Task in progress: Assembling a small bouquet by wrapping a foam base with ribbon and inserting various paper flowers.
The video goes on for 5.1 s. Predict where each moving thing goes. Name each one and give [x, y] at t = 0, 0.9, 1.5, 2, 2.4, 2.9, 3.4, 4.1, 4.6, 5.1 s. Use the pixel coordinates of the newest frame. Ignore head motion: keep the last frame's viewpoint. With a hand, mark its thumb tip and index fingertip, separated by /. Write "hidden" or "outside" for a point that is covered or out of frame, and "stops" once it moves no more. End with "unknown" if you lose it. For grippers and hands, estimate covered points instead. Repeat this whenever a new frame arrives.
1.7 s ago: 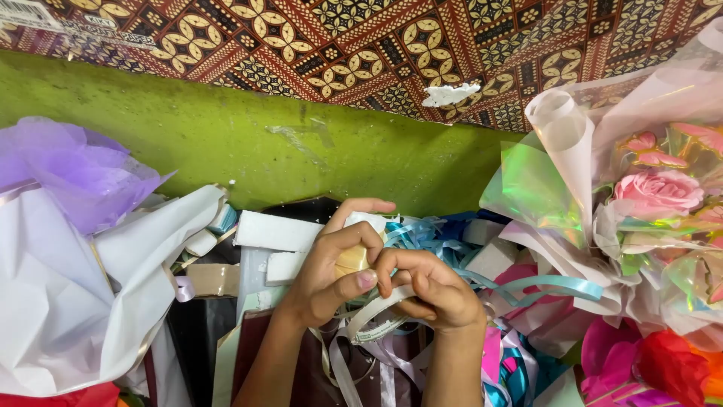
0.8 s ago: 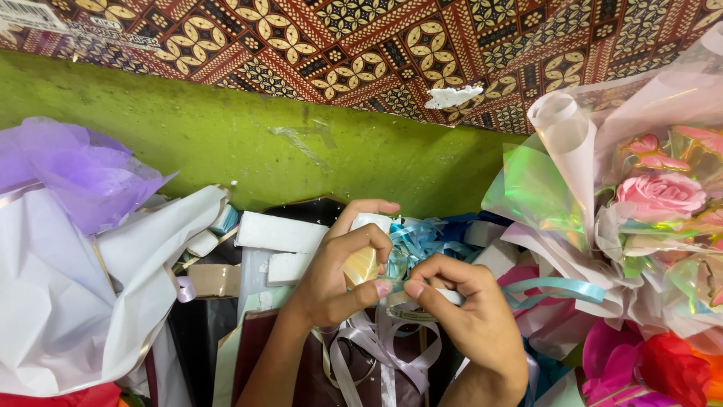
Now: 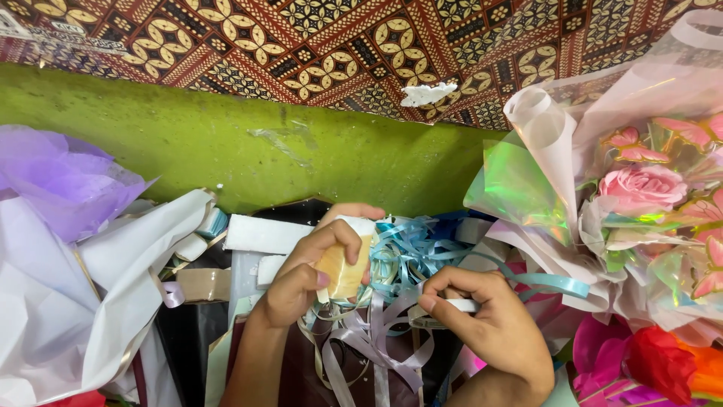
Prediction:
ribbon-wrapped foam block: [345, 260] [325, 231] [336, 245] [342, 238] [349, 239] [344, 231] stops
white tape roll: [443, 312] [397, 270] [400, 259] [402, 251] [409, 253] [399, 291] [402, 280] [401, 267] stops
left hand: [329, 277]/[350, 267] [340, 230]/[343, 222] [344, 251]/[352, 240] [358, 263]/[342, 219] [364, 262]/[348, 215] [360, 254]/[338, 204] [361, 252]/[339, 205] [365, 255]/[345, 207] [360, 256]/[342, 206] [363, 250]/[342, 205]
right hand: [421, 298]/[427, 309] [353, 267]/[388, 248] [361, 265]/[394, 246] [361, 257]/[394, 235] [379, 253]/[404, 236] [381, 274]/[380, 282] [390, 262]/[385, 266] [374, 252]/[374, 258] [381, 247]/[382, 257] [372, 254]/[373, 260]

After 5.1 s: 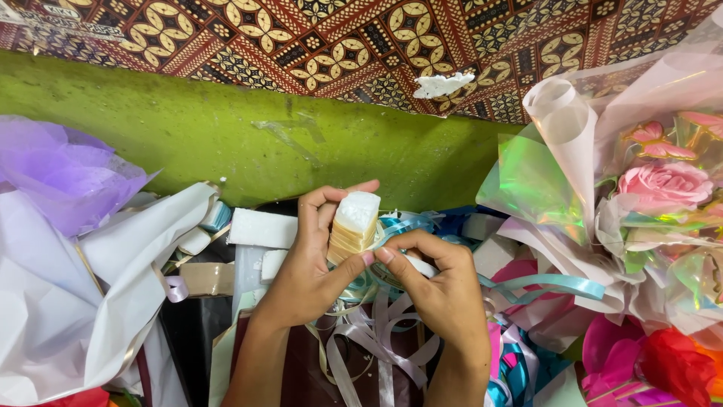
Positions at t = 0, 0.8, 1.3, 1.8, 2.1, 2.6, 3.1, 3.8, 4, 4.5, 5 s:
ribbon-wrapped foam block: [352, 228] [352, 231] [358, 233] [352, 222] [351, 221] [344, 230] [346, 239] [352, 222] [351, 214] [346, 215] [352, 208]
white tape roll: [407, 267] [406, 268] [405, 265] [404, 269] [410, 265] [405, 251] [404, 246] [393, 223] [390, 223] [398, 229] [395, 235]
left hand: [373, 250]/[351, 202] [368, 256]/[348, 205] [375, 259]/[356, 208] [362, 233]/[349, 198] [362, 234]/[345, 198] [345, 235]/[333, 197] [325, 234]/[343, 200] [324, 202]/[326, 181] [352, 216]/[343, 185] [320, 211]/[340, 182] [365, 223]/[362, 205]
right hand: [380, 253]/[381, 258] [381, 252]/[384, 261] [379, 251]/[382, 258] [374, 257]/[376, 259] [383, 249]/[394, 225] [375, 244]/[382, 244] [383, 246]/[389, 244] [376, 228]/[378, 236] [370, 227]/[374, 234] [378, 229]/[390, 245] [367, 233]/[382, 244]

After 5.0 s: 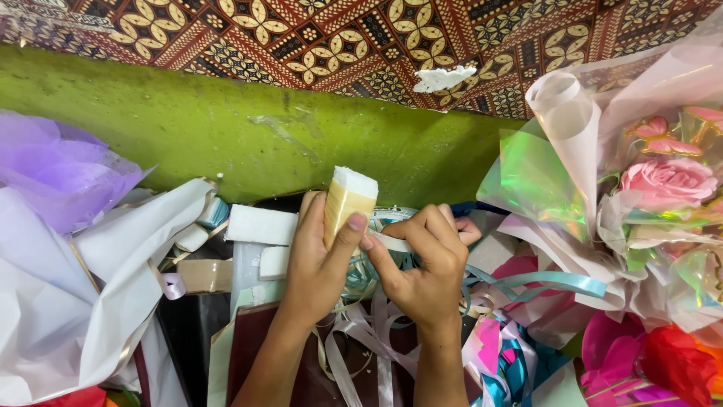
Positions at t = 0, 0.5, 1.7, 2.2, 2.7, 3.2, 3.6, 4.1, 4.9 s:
ribbon-wrapped foam block: [349, 206] [348, 212] [339, 214] [339, 220] [343, 224] [342, 228] [350, 234] [357, 241] [369, 261]
black-handled scissors: hidden hidden hidden hidden hidden hidden hidden outside [438, 316]
lavender ribbon: [376, 339] [376, 339] [376, 339] [376, 339] [401, 325] [444, 356] [457, 372] outside [413, 341]
left hand: [361, 220]/[359, 202] [316, 211]/[342, 191] [360, 232]/[335, 192] [357, 237]/[336, 196] [360, 243]/[339, 204] [357, 245]/[345, 208] [365, 252]/[352, 212] [371, 261]/[363, 223] [382, 286]/[383, 235]
right hand: [364, 231]/[380, 242] [379, 229]/[397, 240] [369, 247]/[381, 249] [360, 344]/[363, 345] [366, 342]/[381, 338] [470, 383]/[497, 363] [505, 399]/[526, 357] outside [459, 338]/[477, 317]

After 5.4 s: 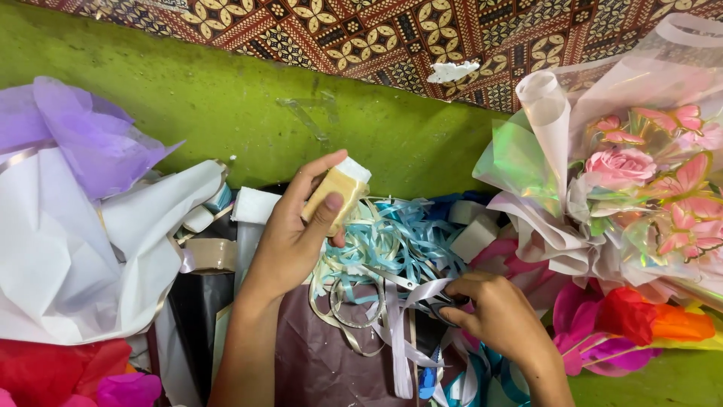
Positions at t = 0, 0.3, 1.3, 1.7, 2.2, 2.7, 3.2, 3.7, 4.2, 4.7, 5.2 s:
ribbon-wrapped foam block: [337, 194] [345, 202] [434, 255] [424, 261] [344, 309] [335, 317] [333, 317] [335, 316] [332, 316] [362, 321] [449, 287]
black-handled scissors: [427, 296] [440, 321] hidden hidden [418, 339] [418, 339] [418, 339] [418, 339] [418, 339] [418, 339] hidden
lavender ribbon: [407, 317] [407, 327] [391, 355] stops
left hand: [337, 195]/[345, 155] [363, 224]/[360, 174] [428, 261]/[434, 232] [413, 254]/[414, 225] outside unknown
right hand: [441, 314]/[446, 298] [448, 329]/[461, 331] [438, 290]/[433, 241] [406, 277]/[405, 237] [337, 325]/[346, 298] [321, 334]/[332, 305] [319, 334]/[329, 304] [319, 335]/[330, 300] [318, 334]/[330, 298] [342, 338]/[351, 302] [422, 287]/[431, 269]

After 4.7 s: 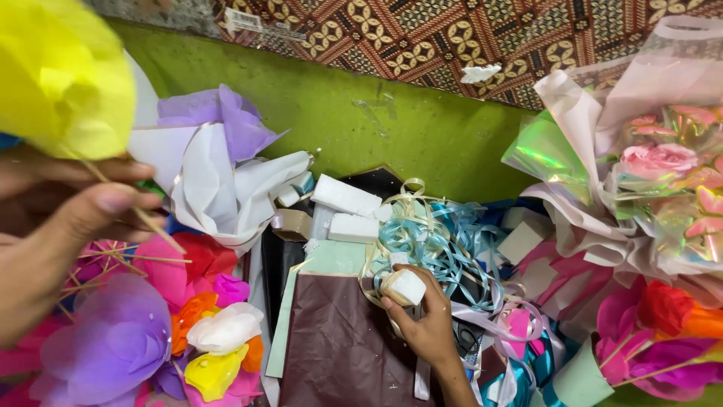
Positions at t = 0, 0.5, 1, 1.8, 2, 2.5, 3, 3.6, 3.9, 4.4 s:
ribbon-wrapped foam block: [402, 288] [476, 255] [504, 239] [456, 245] [456, 245] [450, 251] [458, 252] [435, 237] [404, 222] [378, 242]
yellow paper flower: [62, 85] [713, 5] [550, 19] [462, 102] [459, 115] [480, 154] [453, 168] [450, 96] [347, 123] [390, 209]
left hand: [117, 187]/[145, 169] [608, 145]/[636, 131] [573, 154]/[585, 144] [470, 193]/[475, 188] [462, 199]/[467, 194] [462, 208]/[468, 203] [463, 226]/[466, 215] [448, 230]/[442, 189] [413, 230]/[408, 204] [390, 245]/[375, 224]
right hand: [384, 299]/[395, 271] [451, 251]/[461, 238] [482, 251]/[487, 214] [437, 257]/[451, 233] [439, 259]/[450, 233] [433, 258]/[433, 238] [441, 263]/[434, 221] [458, 233]/[430, 211] [444, 220]/[433, 209] [406, 238]/[406, 223]

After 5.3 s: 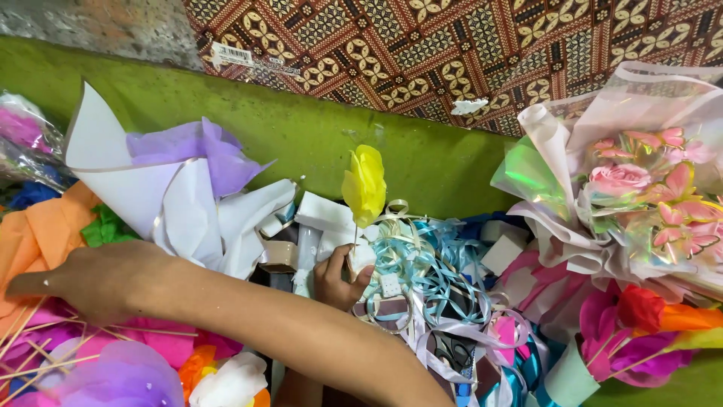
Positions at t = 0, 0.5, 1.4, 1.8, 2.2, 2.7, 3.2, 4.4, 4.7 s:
ribbon-wrapped foam block: [360, 261] [360, 260] [358, 259] [365, 268] [375, 279] [379, 278] [372, 278] [369, 276] [376, 274]
yellow paper flower: [364, 187] [365, 182] [355, 180] [337, 217] [388, 234] [391, 227] [367, 211] [376, 209] [379, 206]
orange paper flower: [45, 235] [32, 234] [436, 237] [477, 224] [477, 206] [447, 204] [394, 220] [397, 236] [395, 233]
orange paper petal: hidden hidden hidden [445, 262] [464, 261] stops
left hand: [370, 266]/[355, 250] [369, 265]/[354, 250] [366, 265]/[351, 249] [381, 276]/[358, 257] [389, 287]/[379, 263] [390, 286]/[376, 267] [383, 282]/[372, 271] [378, 277]/[369, 264] [381, 276]/[367, 265]
right hand: [73, 301]/[7, 292] [69, 294]/[54, 285] [439, 295]/[438, 297] [465, 279]/[457, 279] [412, 251]/[405, 260] [399, 249]/[396, 250] [382, 259]/[382, 265] [383, 261]/[385, 262] [390, 264]/[398, 263]

